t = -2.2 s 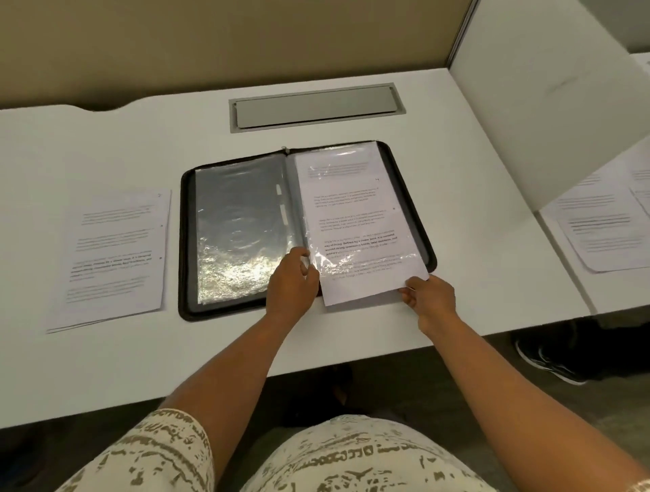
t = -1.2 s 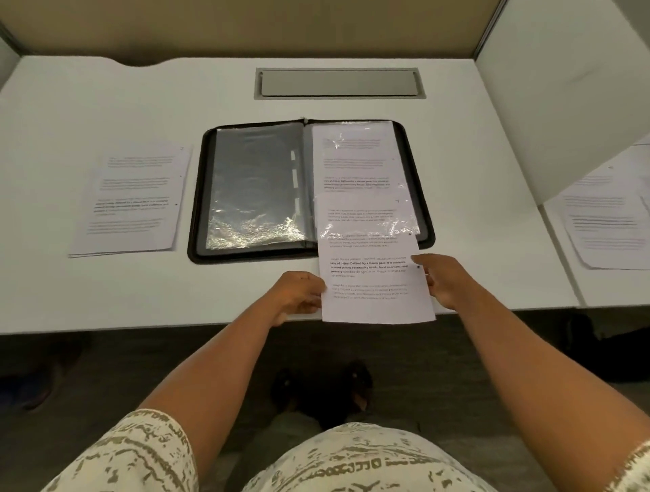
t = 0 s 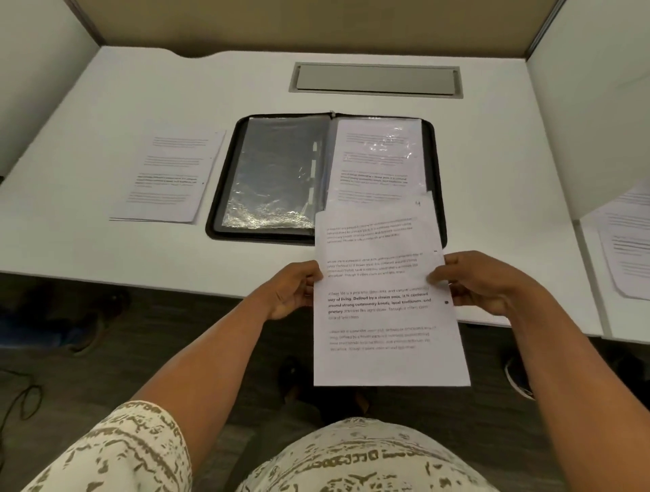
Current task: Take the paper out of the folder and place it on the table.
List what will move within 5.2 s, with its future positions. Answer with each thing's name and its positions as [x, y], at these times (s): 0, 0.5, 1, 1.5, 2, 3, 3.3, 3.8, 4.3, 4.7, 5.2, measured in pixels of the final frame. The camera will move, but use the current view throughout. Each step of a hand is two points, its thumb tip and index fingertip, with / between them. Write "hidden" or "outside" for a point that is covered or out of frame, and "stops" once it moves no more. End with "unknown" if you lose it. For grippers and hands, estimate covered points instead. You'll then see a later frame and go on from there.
printed paper sheet: [384, 286] [329, 227] [261, 184] [186, 160] [169, 172] stops
clear plastic sleeve: [377, 170] [377, 170] [377, 170] [377, 170] [377, 170] [377, 170] [378, 177] [372, 174] [355, 168] [350, 169] [321, 159]
left hand: [321, 277]/[332, 277] [290, 250]/[292, 245] [207, 218]/[211, 216] [136, 192]/[140, 192] [117, 195]/[114, 198] [238, 178]/[241, 173] [288, 199]/[291, 193] [314, 189]/[315, 192] [322, 189]/[316, 184] [339, 181]/[334, 180] [332, 164]/[327, 177]
right hand: [428, 278]/[420, 274] [373, 241]/[366, 237] [293, 207]/[290, 206] [219, 187]/[215, 186] [201, 194]/[205, 191] [332, 203]/[349, 189] [377, 221]/[422, 218] [368, 211]/[384, 193] [348, 208]/[361, 194] [375, 207]/[384, 196] [330, 196]/[335, 192]

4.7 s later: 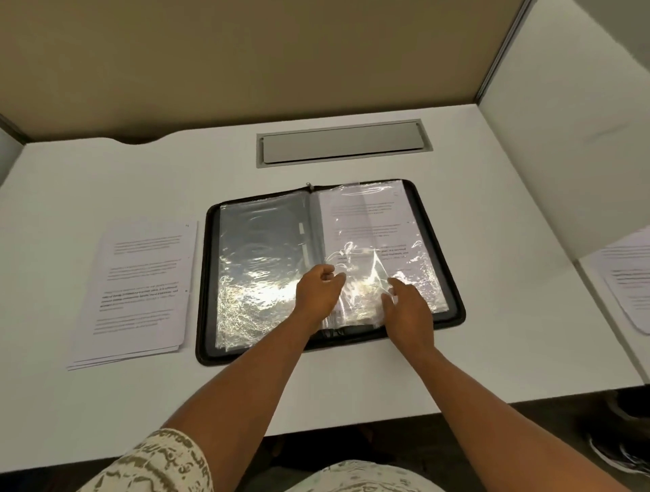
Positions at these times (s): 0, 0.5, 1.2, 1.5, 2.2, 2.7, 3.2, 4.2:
printed paper sheet: [374, 243] [374, 243] [374, 243] [374, 243] [374, 243] [374, 242] [376, 264] [391, 345]
clear plastic sleeve: [347, 252] [317, 251] [266, 269] stops
left hand: [343, 273]/[334, 269] [335, 260]/[330, 272] [268, 293]/[257, 261] [357, 304]/[363, 298] [368, 299]/[365, 308] [374, 303]/[372, 302] [354, 298]/[358, 306] [340, 400]/[336, 381]
right hand: [386, 293]/[391, 277] [341, 299]/[341, 286] [412, 309]/[440, 293] [412, 309]/[423, 299] [431, 290]/[440, 277] [406, 287]/[414, 296] [425, 323]/[421, 316] [460, 393]/[452, 391]

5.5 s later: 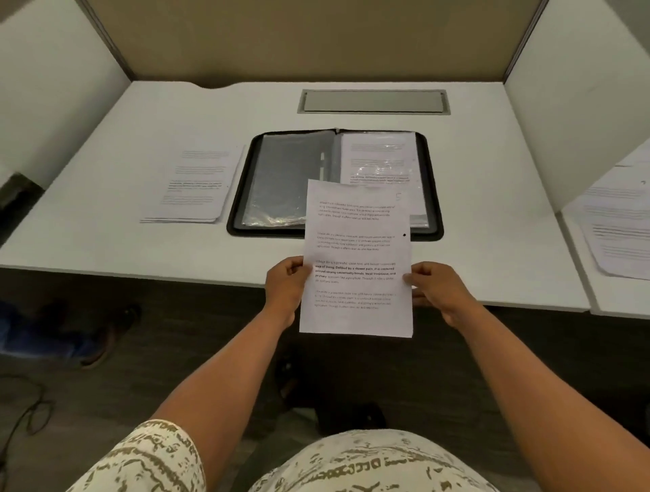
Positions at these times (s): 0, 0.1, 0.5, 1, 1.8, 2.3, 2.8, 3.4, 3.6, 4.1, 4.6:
printed paper sheet: [357, 256] [349, 249] [296, 204] [229, 169] [198, 184] [198, 184] [194, 181] stops
clear plastic sleeve: [383, 175] [383, 175] [383, 175] [383, 175] [383, 175] [383, 175] [383, 175] [381, 181] [378, 180] [312, 164] [293, 174]
left hand: [308, 265]/[311, 260] [303, 258]/[305, 254] [245, 215]/[248, 218] [178, 189]/[183, 188] [148, 197]/[149, 196] [156, 199]/[148, 196] [232, 181]/[234, 177] [333, 214]/[337, 207] [330, 217]/[333, 209] [325, 186]/[322, 182] [278, 187]/[253, 177]
right hand: [405, 274]/[402, 275] [396, 269]/[393, 269] [334, 221]/[330, 220] [258, 201]/[258, 201] [229, 197]/[230, 203] [239, 187]/[239, 192] [313, 187]/[315, 182] [391, 220]/[428, 210] [389, 223]/[409, 212] [339, 202]/[340, 190] [410, 217]/[418, 208]

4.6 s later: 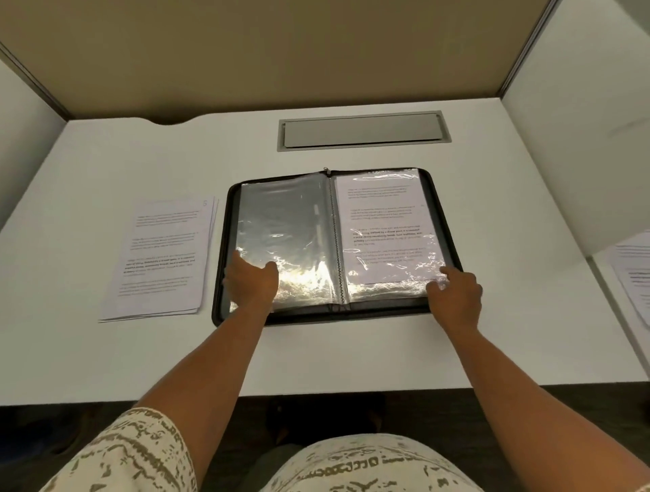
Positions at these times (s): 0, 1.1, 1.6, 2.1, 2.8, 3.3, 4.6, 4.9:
printed paper sheet: [387, 225] [387, 225] [386, 223] [387, 223] [388, 226] [388, 231] [395, 313] [401, 338]
left hand: [272, 264]/[237, 252] [385, 274]/[383, 280] [388, 266]/[377, 283] [392, 274]/[384, 282] [378, 279]/[374, 289] [346, 302]/[341, 324] [346, 349]/[349, 342] [352, 388]/[359, 377]
right hand: [433, 286]/[439, 272] [419, 276]/[427, 272] [409, 273]/[418, 278] [401, 274]/[406, 274] [426, 277]/[428, 274] [419, 280]/[424, 291] [454, 360]/[454, 358] [452, 362]/[452, 363]

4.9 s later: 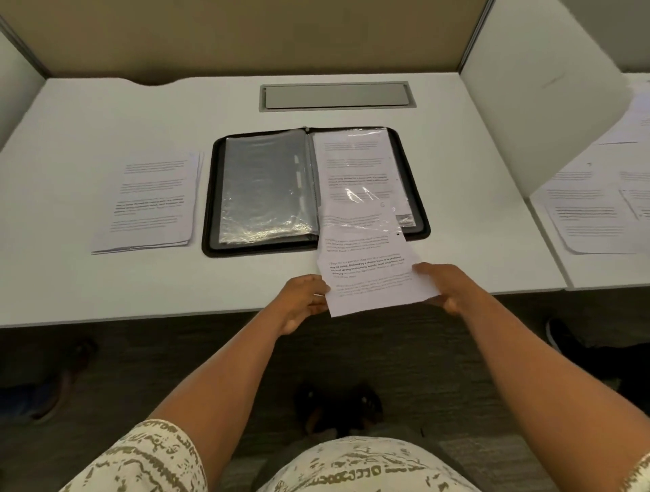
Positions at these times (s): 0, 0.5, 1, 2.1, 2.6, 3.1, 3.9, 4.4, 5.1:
printed paper sheet: [371, 254] [389, 286] [379, 260] [190, 182] [151, 193] [153, 199] stops
clear plastic sleeve: [362, 179] [362, 179] [362, 179] [362, 179] [362, 179] [362, 179] [362, 179] [360, 180] [332, 168]
left hand: [329, 291]/[335, 285] [341, 295]/[343, 291] [329, 290]/[333, 286] [144, 219]/[149, 213] [97, 216]/[97, 217] [106, 229]/[98, 228] [202, 202]/[205, 198] [309, 210]/[314, 201] [331, 180]/[313, 177]
right hand: [411, 268]/[412, 272] [433, 296]/[425, 289] [425, 274]/[417, 265] [237, 203]/[236, 202] [190, 205]/[191, 203] [190, 218]/[195, 219] [268, 194]/[270, 184] [365, 213]/[403, 201] [337, 217]/[335, 194]

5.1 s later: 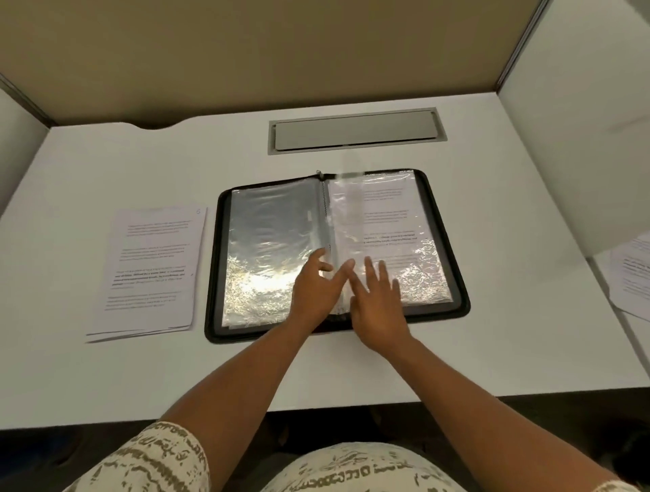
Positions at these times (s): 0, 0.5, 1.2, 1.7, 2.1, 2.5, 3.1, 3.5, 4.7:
printed paper sheet: [383, 231] [383, 231] [383, 231] [383, 231] [382, 229] [386, 236] [385, 240] [386, 265] [401, 413]
clear plastic sleeve: [350, 231] [280, 246] [276, 251] stops
left hand: [350, 261]/[328, 249] [261, 271]/[242, 258] [370, 305]/[371, 288] [375, 288]/[374, 290] [378, 290]/[374, 290] [363, 290]/[360, 294] [341, 311]/[342, 315] [331, 322]/[335, 329] [349, 445]/[353, 428]
right hand: [357, 297]/[354, 267] [424, 290]/[433, 274] [426, 300]/[423, 297] [428, 291]/[445, 273] [413, 277]/[423, 281] [431, 293]/[432, 293] [422, 295]/[430, 300] [422, 334]/[424, 325] [461, 423]/[454, 407]

